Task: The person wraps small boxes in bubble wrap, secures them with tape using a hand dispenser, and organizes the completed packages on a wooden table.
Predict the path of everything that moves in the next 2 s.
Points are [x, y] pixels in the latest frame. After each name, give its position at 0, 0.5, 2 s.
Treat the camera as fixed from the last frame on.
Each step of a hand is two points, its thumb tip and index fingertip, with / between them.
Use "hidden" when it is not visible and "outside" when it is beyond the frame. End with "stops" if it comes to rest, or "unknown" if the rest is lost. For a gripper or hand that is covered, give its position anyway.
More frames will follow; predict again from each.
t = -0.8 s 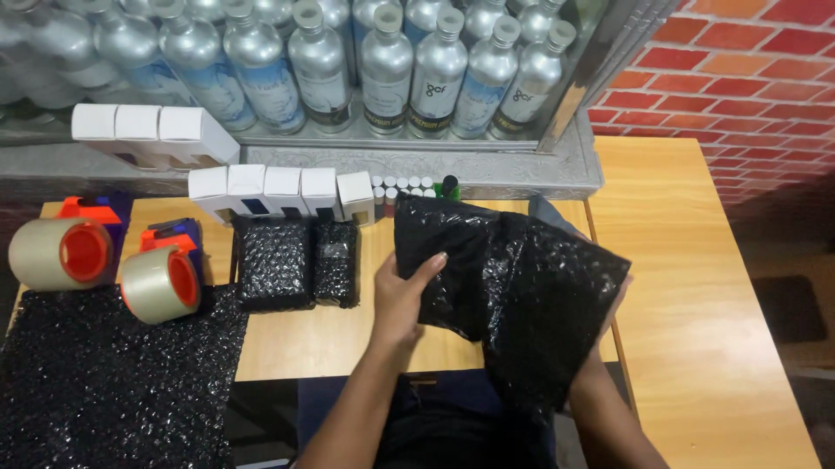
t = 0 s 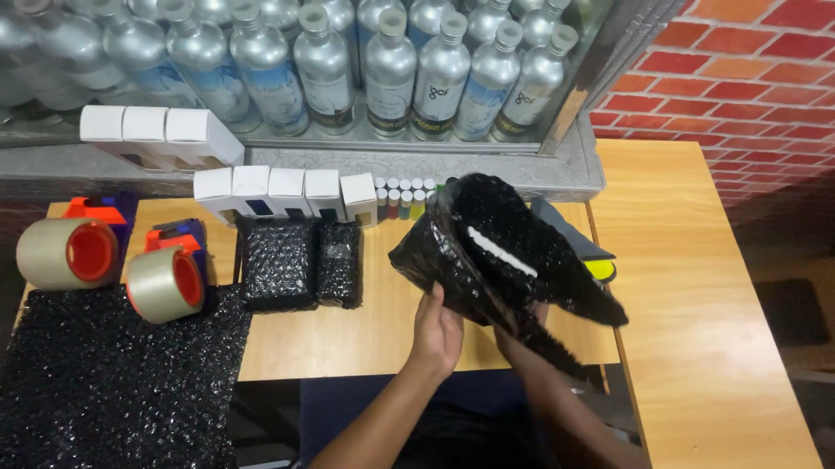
black bubble wrap sheet folded around a box: [496, 263] [502, 287] [477, 266]
left hand: [439, 278]/[448, 261] [457, 308]/[379, 240] [437, 278]/[427, 271]
right hand: [479, 286]/[502, 256] [502, 297]/[512, 262] [505, 275]/[509, 263]

